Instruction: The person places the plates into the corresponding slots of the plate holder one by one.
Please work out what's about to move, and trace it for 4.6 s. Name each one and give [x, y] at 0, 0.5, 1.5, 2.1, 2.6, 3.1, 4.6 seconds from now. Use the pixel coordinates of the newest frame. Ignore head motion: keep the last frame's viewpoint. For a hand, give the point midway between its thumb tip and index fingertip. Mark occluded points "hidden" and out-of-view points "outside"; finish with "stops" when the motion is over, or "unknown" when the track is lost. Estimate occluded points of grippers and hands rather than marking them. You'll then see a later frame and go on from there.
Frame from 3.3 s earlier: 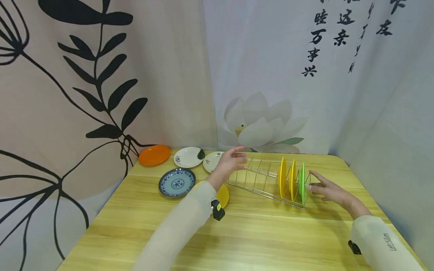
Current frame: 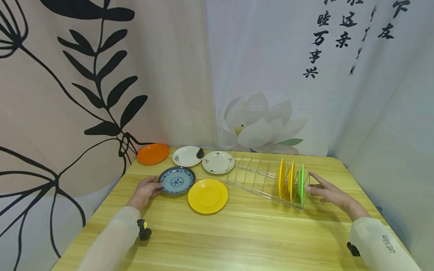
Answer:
blue patterned plate: [177, 181] [177, 181] [176, 181] [173, 179] [172, 171] [183, 167] [225, 153]
left hand: [156, 181] [157, 180] [156, 179] [153, 176] [152, 168] [163, 162] [205, 146]

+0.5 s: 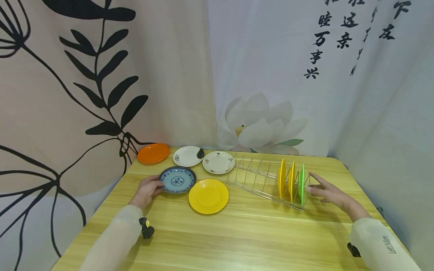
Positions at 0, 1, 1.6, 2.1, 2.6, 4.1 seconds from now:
blue patterned plate: [178, 181] [177, 181] [173, 179] [173, 171] [184, 167] [226, 153]
left hand: [158, 180] [156, 179] [153, 176] [153, 168] [163, 162] [206, 146]

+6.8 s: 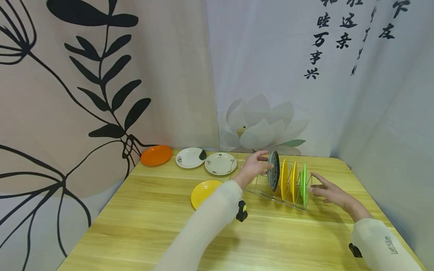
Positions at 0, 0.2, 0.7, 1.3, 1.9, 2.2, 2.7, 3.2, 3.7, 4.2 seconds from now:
left hand: [266, 158] [264, 160] [250, 156] [215, 163] [193, 169] [188, 173] [183, 179] [185, 187] [188, 190] [190, 188]

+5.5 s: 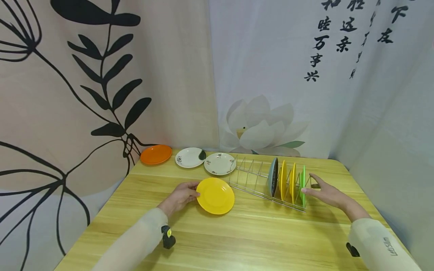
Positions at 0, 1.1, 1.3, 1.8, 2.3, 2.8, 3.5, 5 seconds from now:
yellow plate: [216, 196] [215, 192] [217, 193] [218, 196] [211, 190] [209, 174] [236, 159] [262, 172]
left hand: [197, 189] [197, 185] [199, 186] [199, 188] [191, 185] [188, 169] [216, 153] [252, 156]

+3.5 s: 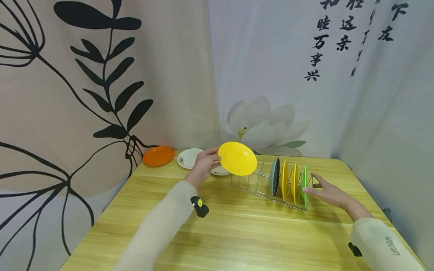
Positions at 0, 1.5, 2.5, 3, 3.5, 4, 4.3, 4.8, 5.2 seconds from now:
yellow plate: [237, 159] [264, 172] stops
cream plate with small floral prints: [220, 170] [220, 170] [220, 170] [220, 170] [220, 170] [220, 170] [221, 161] [222, 158] [223, 156]
left hand: [217, 153] [253, 156] [236, 156] [210, 154] [202, 163] [204, 168] [207, 167] [211, 164] [214, 164]

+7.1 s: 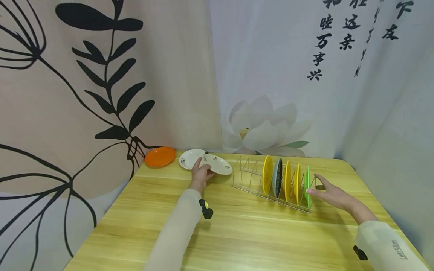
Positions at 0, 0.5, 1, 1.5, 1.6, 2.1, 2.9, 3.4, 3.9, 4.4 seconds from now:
cream plate with small floral prints: [218, 164] [214, 158] [215, 149] [223, 146] [225, 146] [235, 146] [248, 150] [251, 154] [256, 160] [258, 172]
left hand: [202, 161] [199, 155] [199, 147] [207, 143] [208, 142] [218, 141] [233, 142] [238, 145] [245, 150] [248, 157]

